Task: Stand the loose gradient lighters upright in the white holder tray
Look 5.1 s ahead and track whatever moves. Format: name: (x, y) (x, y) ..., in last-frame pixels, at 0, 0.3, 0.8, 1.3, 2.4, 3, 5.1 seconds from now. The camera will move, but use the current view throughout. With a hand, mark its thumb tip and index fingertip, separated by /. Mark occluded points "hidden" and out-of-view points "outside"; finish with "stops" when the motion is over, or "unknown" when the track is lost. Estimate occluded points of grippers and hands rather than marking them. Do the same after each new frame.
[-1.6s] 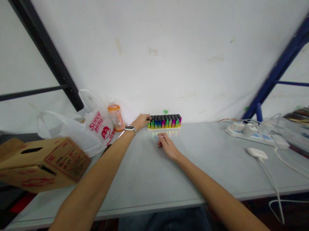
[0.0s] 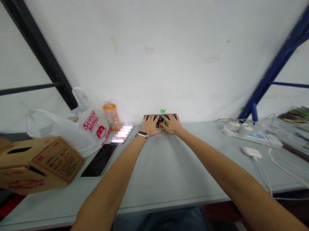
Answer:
white holder tray of gradient lighters: (169, 121) (169, 121) (169, 121) (169, 121) (174, 125) (177, 134) (147, 136)
left hand: (162, 129)/(160, 116) (162, 128)/(160, 116) (162, 126)/(162, 115) (164, 145)/(164, 145) (168, 142)/(168, 138) (187, 135)/(182, 126) (142, 128)/(147, 130)
right hand: (162, 123)/(162, 116) (162, 123)/(162, 116) (166, 128)/(167, 116) (168, 143)/(167, 138) (177, 137)/(178, 134) (184, 147)/(182, 144) (150, 147)/(153, 123)

